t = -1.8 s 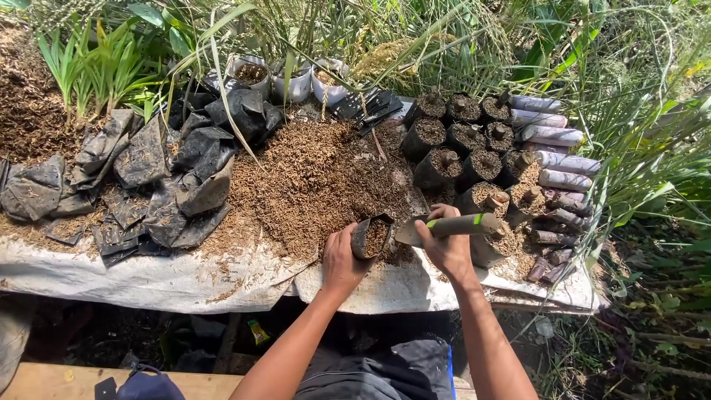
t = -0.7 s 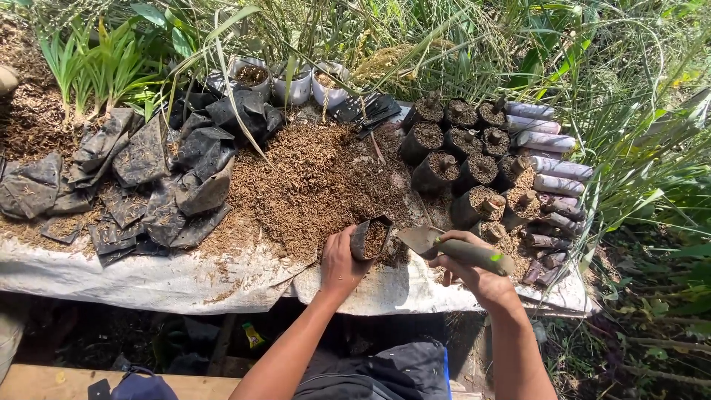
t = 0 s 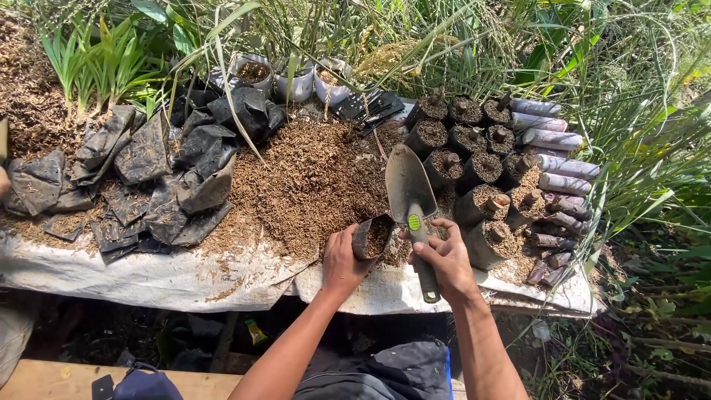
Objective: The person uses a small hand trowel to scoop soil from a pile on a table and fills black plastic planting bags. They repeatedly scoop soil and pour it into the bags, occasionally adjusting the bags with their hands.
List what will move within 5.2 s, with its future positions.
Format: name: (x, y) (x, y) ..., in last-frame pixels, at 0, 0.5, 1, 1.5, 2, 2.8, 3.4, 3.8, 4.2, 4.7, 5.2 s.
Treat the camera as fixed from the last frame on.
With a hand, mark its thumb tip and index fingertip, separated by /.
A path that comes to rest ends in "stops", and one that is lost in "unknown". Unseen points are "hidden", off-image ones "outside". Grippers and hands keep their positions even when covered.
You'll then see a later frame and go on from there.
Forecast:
hand trowel with green-accented handle: (414, 216) (425, 171) (416, 200) (410, 225) (411, 211) (417, 206) (412, 212) (407, 225) (431, 203) (416, 206) (414, 215)
right hand: (413, 243)/(431, 220) (424, 186)/(414, 190) (392, 218)/(395, 211) (381, 241)/(383, 232) (384, 228)/(388, 219) (394, 217)/(396, 211) (391, 233)/(394, 224) (384, 241)/(387, 234) (400, 215)/(403, 209) (389, 222)/(391, 214) (392, 233)/(394, 227)

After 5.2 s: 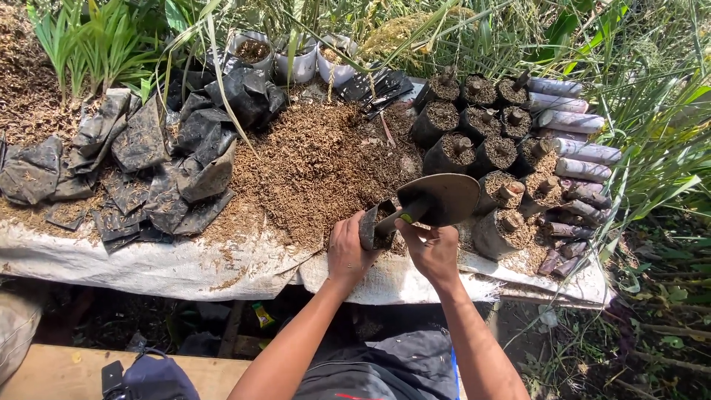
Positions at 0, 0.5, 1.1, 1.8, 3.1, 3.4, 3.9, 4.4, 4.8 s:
hand trowel with green-accented handle: (422, 206) (420, 214) (418, 214) (410, 208) (417, 202) (424, 197) (417, 204) (417, 204) (408, 217)
right hand: (399, 225)/(401, 219) (395, 226)/(399, 225) (384, 224)/(393, 221) (384, 218)/(387, 220) (387, 215)/(390, 208) (397, 209)/(401, 203) (396, 219)/(401, 214) (397, 223)/(401, 216) (384, 226)/(386, 222)

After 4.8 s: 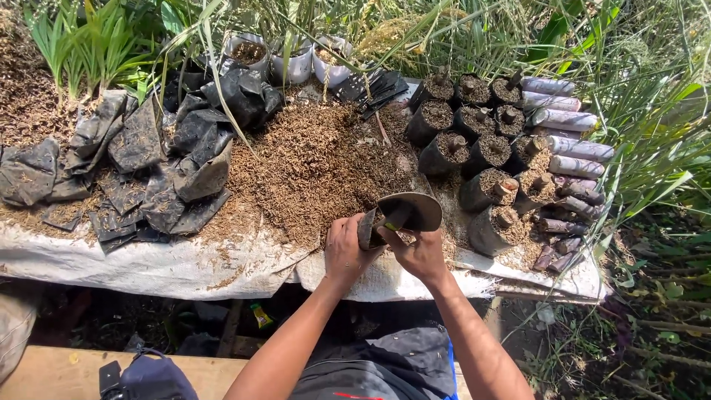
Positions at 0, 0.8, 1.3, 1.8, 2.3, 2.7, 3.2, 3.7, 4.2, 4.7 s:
hand trowel with green-accented handle: (402, 214) (417, 199) (408, 200) (420, 209) (428, 197) (423, 198) (425, 199) (418, 214) (403, 206) (421, 216)
left hand: (382, 244)/(363, 217) (380, 247)/(362, 219) (379, 247)/(361, 218) (382, 247)/(362, 218) (387, 253)/(358, 210) (376, 257)/(353, 203) (379, 265)/(366, 225) (382, 264)/(365, 226) (385, 262)/(366, 221) (382, 263)/(361, 229)
right hand: (379, 224)/(381, 219) (388, 213)/(390, 207) (377, 220)/(383, 212) (390, 224)/(393, 218) (396, 210)/(401, 204) (392, 213)/(395, 204) (392, 217)/(397, 208) (391, 228)/(396, 224) (376, 221)/(384, 213) (396, 226)/(401, 222)

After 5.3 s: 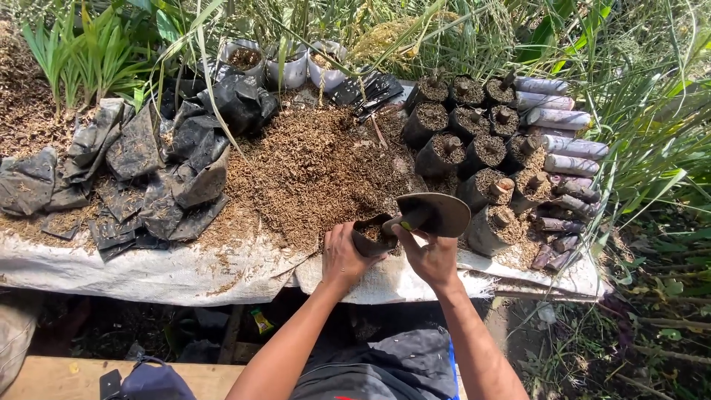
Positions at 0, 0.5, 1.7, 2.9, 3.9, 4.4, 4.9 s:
hand trowel with green-accented handle: (419, 218) (408, 209) (405, 216) (419, 217) (399, 210) (407, 201) (401, 216)
left hand: (384, 262)/(357, 233) (384, 261)/(359, 229) (381, 263)/(360, 224) (380, 254)/(363, 229) (379, 250)/(354, 220) (374, 261)/(350, 204) (390, 264)/(349, 206)
right hand: (390, 223)/(395, 224) (379, 222)/(387, 218) (384, 235)/(388, 227) (389, 226)/(394, 224) (375, 226)/(378, 218) (383, 219)/(388, 214) (374, 234)/(379, 226)

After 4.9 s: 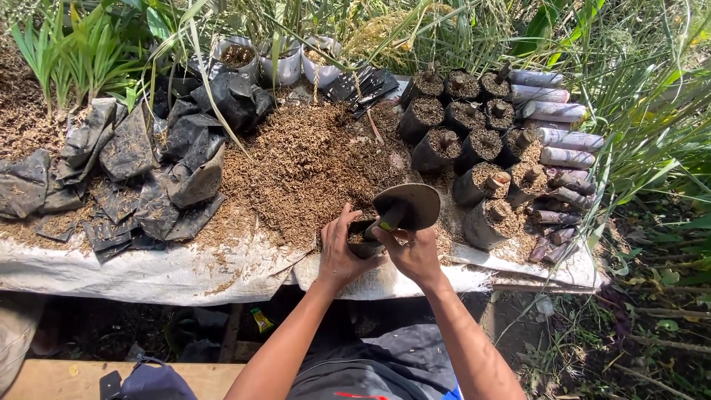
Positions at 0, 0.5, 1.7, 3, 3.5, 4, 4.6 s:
left hand: (388, 261)/(346, 203) (388, 260)/(346, 203) (385, 262)/(343, 203) (372, 269)/(349, 203) (374, 258)/(344, 205) stops
right hand: (371, 230)/(376, 222) (370, 228)/(373, 225) (372, 231)/(378, 225) (385, 225)/(388, 213) (380, 223)/(383, 215) (371, 227)/(375, 218) (384, 225)/(389, 220)

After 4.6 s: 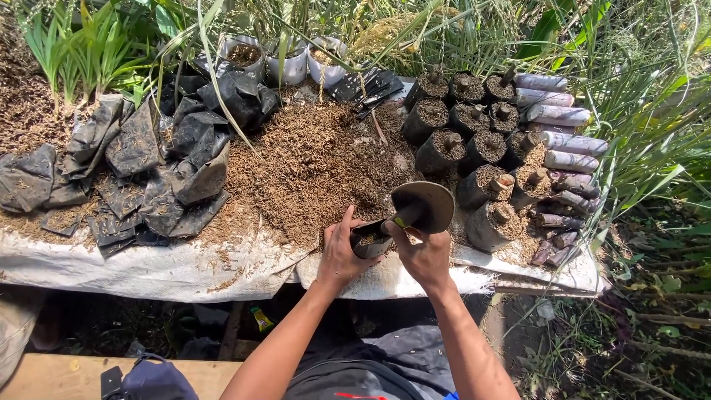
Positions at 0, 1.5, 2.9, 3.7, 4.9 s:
hand trowel with green-accented handle: (412, 212) (439, 156) (401, 185) stops
right hand: (388, 225)/(393, 220) (416, 173)/(425, 184) (559, 268)/(561, 264) (541, 220)/(590, 217) (554, 218)/(600, 209)

